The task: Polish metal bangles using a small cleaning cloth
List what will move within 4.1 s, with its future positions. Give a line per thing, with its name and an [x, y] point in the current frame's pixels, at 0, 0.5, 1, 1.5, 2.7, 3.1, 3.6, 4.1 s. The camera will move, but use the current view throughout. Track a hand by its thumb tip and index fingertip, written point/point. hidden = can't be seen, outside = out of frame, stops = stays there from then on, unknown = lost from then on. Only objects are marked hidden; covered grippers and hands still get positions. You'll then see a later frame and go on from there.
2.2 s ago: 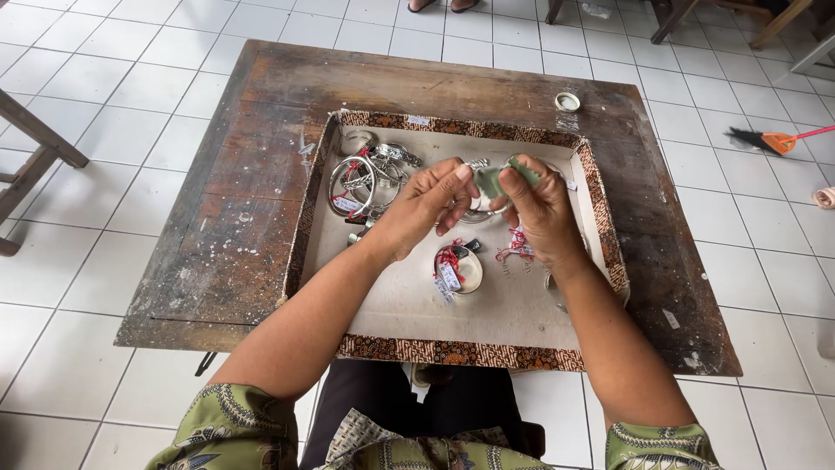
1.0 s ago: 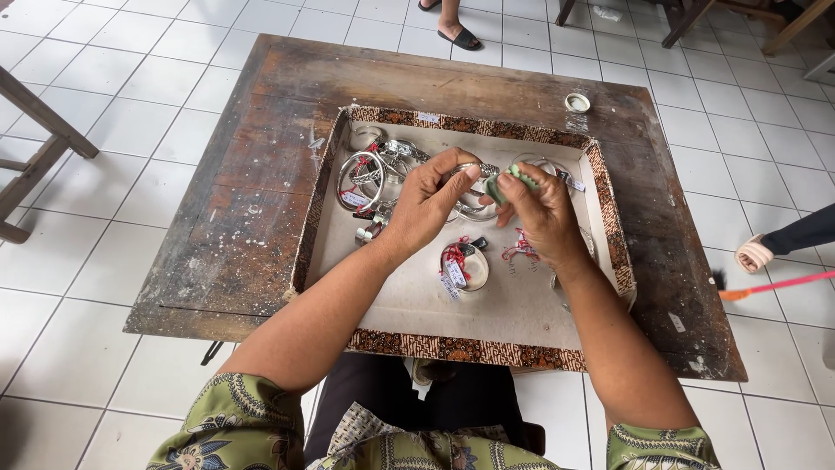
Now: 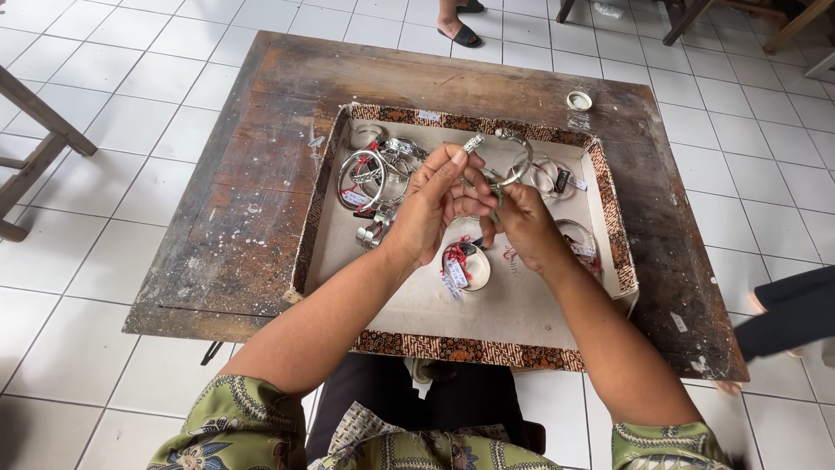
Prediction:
small green cleaning cloth: [496, 196] [523, 160] [516, 167] [519, 154] [488, 184] [505, 171] [505, 182] [505, 197]
ornate engraved silver bangle: [500, 157] [485, 154] [521, 187] [513, 168] [460, 168] [462, 171] [489, 182] [484, 202]
left hand: [461, 154]/[479, 162] [470, 162]/[483, 170] [512, 208]/[516, 215] [501, 186]/[497, 167] [472, 164]/[462, 125] [449, 151]/[469, 124] [490, 181]/[495, 160] [491, 173]/[500, 179]
right hand: [491, 190]/[482, 210] [523, 162]/[532, 153] [512, 166]/[514, 151] [532, 165]/[528, 138] [482, 184]/[474, 205] [505, 170]/[513, 162] [491, 179]/[506, 176] [493, 180]/[498, 192]

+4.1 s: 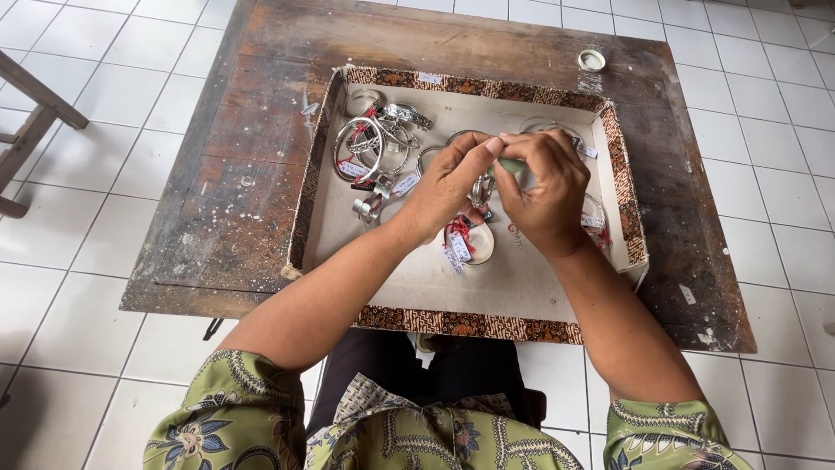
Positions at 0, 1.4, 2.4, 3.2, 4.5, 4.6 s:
small green cleaning cloth: [511, 166] [483, 154] [562, 134] [598, 140] [538, 107] [531, 110]
ornate engraved silver bangle: [488, 172] [513, 155] [432, 100] [470, 156] [480, 163] [480, 163]
slim silver bangle: hidden hidden [538, 145] [543, 143] [497, 131] [491, 127]
left hand: [497, 140]/[506, 147] [532, 197]/[526, 118] [432, 91]/[421, 47] [479, 183]/[491, 133] [487, 144]/[491, 140] [487, 141]/[489, 139]
right hand: [498, 148]/[504, 161] [489, 145]/[503, 140] [586, 126]/[556, 121] [583, 143]/[589, 140] [540, 116]/[553, 89] [534, 118]/[553, 91]

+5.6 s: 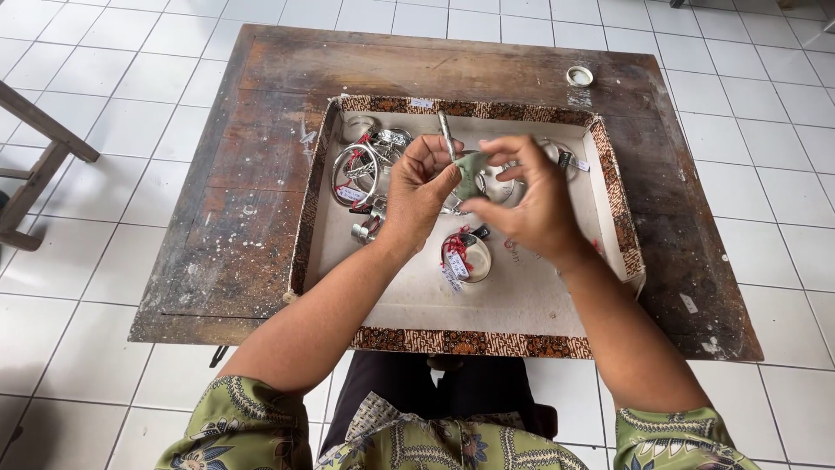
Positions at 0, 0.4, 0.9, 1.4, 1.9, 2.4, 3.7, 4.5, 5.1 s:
small green cleaning cloth: [470, 174] [482, 169] [491, 150] [501, 152] [492, 154] [504, 145] [512, 171] [498, 155] [482, 146]
slim silver bangle: [447, 141] [453, 143] [483, 176] [494, 168] [494, 168] [512, 167] [470, 185] [503, 182] [521, 176]
left hand: [469, 162]/[458, 148] [473, 159]/[469, 148] [479, 168]/[488, 172] [480, 164]/[489, 181] [489, 175]/[496, 188] [501, 184]/[506, 192] [460, 157]/[468, 171] [504, 191]/[499, 206] [511, 205]/[506, 209]
right hand: [464, 207]/[486, 148] [490, 164]/[489, 158] [498, 165]/[484, 136] [511, 146]/[509, 141] [516, 152]/[498, 138] [518, 139]/[509, 134] [529, 162]/[516, 169] [513, 155]/[498, 140] [492, 163]/[480, 161]

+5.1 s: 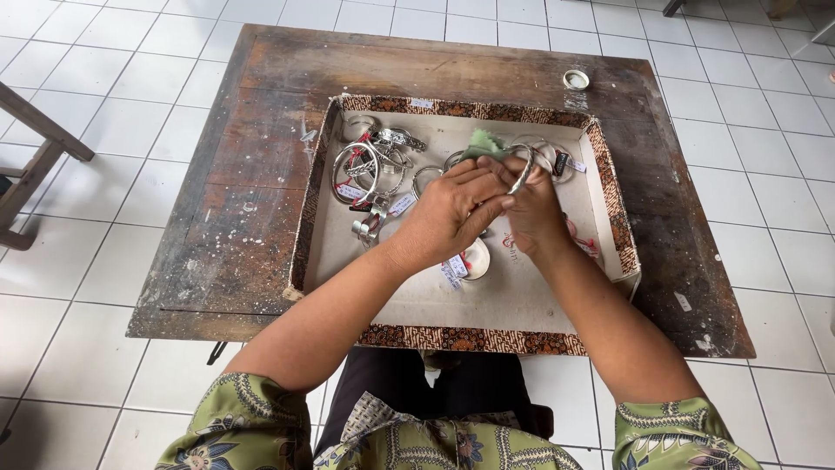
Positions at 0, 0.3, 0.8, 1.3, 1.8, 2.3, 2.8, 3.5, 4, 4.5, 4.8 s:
small green cleaning cloth: [483, 145] [497, 153] [500, 140] [483, 156] [498, 140] [494, 144] [500, 145] [508, 143] [483, 156] [485, 142] [492, 167]
slim silver bangle: [522, 172] [497, 167] [505, 160] [502, 160] [499, 161] [489, 141] [492, 155] [496, 154] [496, 153] [497, 152] [490, 160]
left hand: [512, 201]/[507, 205] [497, 174]/[494, 196] [499, 174]/[510, 189] [492, 174]/[497, 194] [490, 169]/[498, 186] [465, 152]/[480, 167] [481, 161]/[492, 178] [482, 162]/[496, 177] [484, 169]/[492, 186] [483, 166]/[488, 180] [465, 150]/[480, 167]
right hand: [492, 161]/[480, 160] [506, 155]/[498, 139] [503, 147]/[500, 169] [497, 161]/[489, 144] [511, 144]/[501, 132] [492, 149]/[483, 153] [495, 139]/[496, 159] [510, 143]/[511, 159] [499, 155]/[493, 146] [481, 157]/[478, 159] [500, 140]/[495, 134]

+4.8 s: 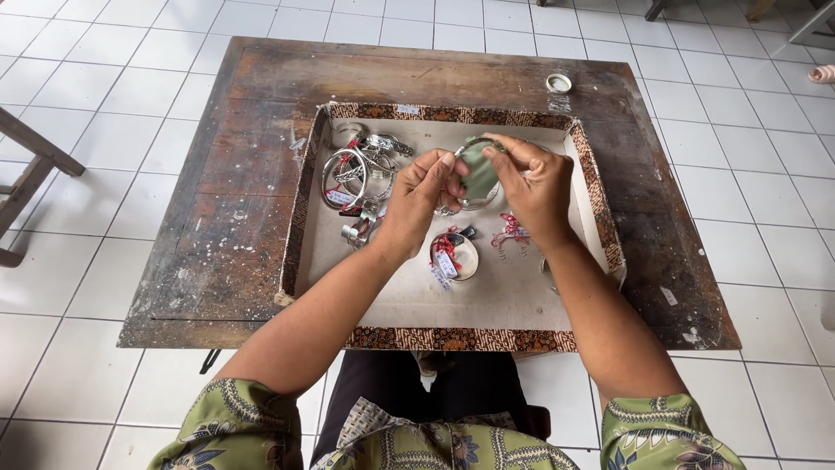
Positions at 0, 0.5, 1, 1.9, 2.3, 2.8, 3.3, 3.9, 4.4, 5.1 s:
small green cleaning cloth: [479, 170] [477, 146] [483, 142] [483, 150] [490, 152] [483, 154] [482, 143] [473, 155] [474, 161] [475, 149]
slim silver bangle: [476, 163] [480, 149] [495, 159] [503, 171] [489, 163] [479, 163] [491, 164] [473, 167] [471, 170] [461, 152]
left hand: [451, 154]/[467, 171] [461, 160]/[472, 178] [488, 172]/[495, 190] [499, 195]/[494, 201] [484, 179]/[498, 195] [472, 167]/[482, 188] [479, 179]/[486, 198] [465, 173]/[477, 193] [462, 178]/[474, 200] [446, 157]/[464, 173]
right hand: [486, 143]/[481, 138] [470, 162]/[470, 161] [483, 139]/[484, 161] [488, 147]/[486, 146] [501, 141]/[494, 132] [493, 147]/[487, 140] [494, 145]/[487, 158] [483, 154]/[474, 144] [491, 163]/[477, 146] [489, 158]/[486, 137]

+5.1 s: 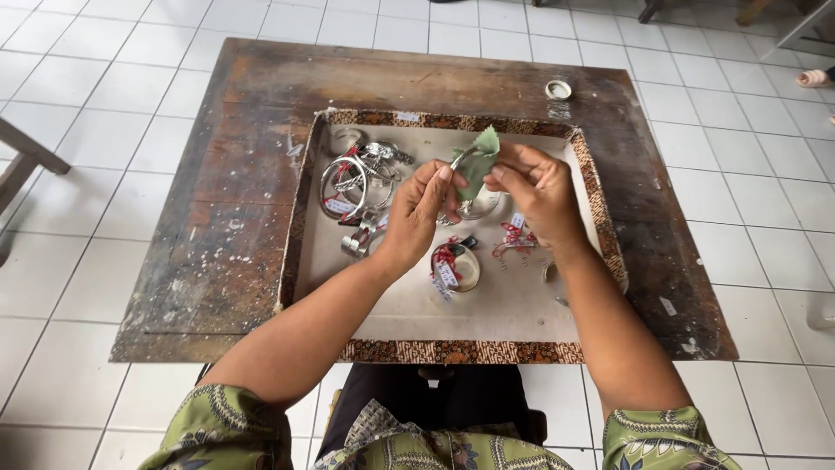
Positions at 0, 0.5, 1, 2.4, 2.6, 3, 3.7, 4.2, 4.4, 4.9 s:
small green cleaning cloth: [478, 161] [466, 165] [478, 165] [476, 170] [469, 188] [447, 214] [452, 209] [485, 171] stops
slim silver bangle: [465, 164] [464, 178] [488, 189] [485, 185] [460, 192] [441, 191] [445, 193] [473, 171] [483, 179] [491, 189]
left hand: [449, 170]/[467, 186] [460, 179]/[473, 197] [479, 202]/[478, 212] [477, 196]/[488, 213] [435, 164]/[451, 179] [441, 158]/[455, 146] [435, 162]/[450, 166] [465, 177]/[481, 187] [475, 191]/[487, 204] [488, 202]/[485, 218]
right hand: [492, 171]/[489, 149] [479, 160]/[473, 154] [481, 165]/[472, 167] [496, 164]/[485, 151] [477, 184]/[473, 179] [457, 209]/[453, 207] [461, 202]/[460, 216] [494, 163]/[485, 163] [493, 165]/[486, 161] [493, 166]/[483, 154]

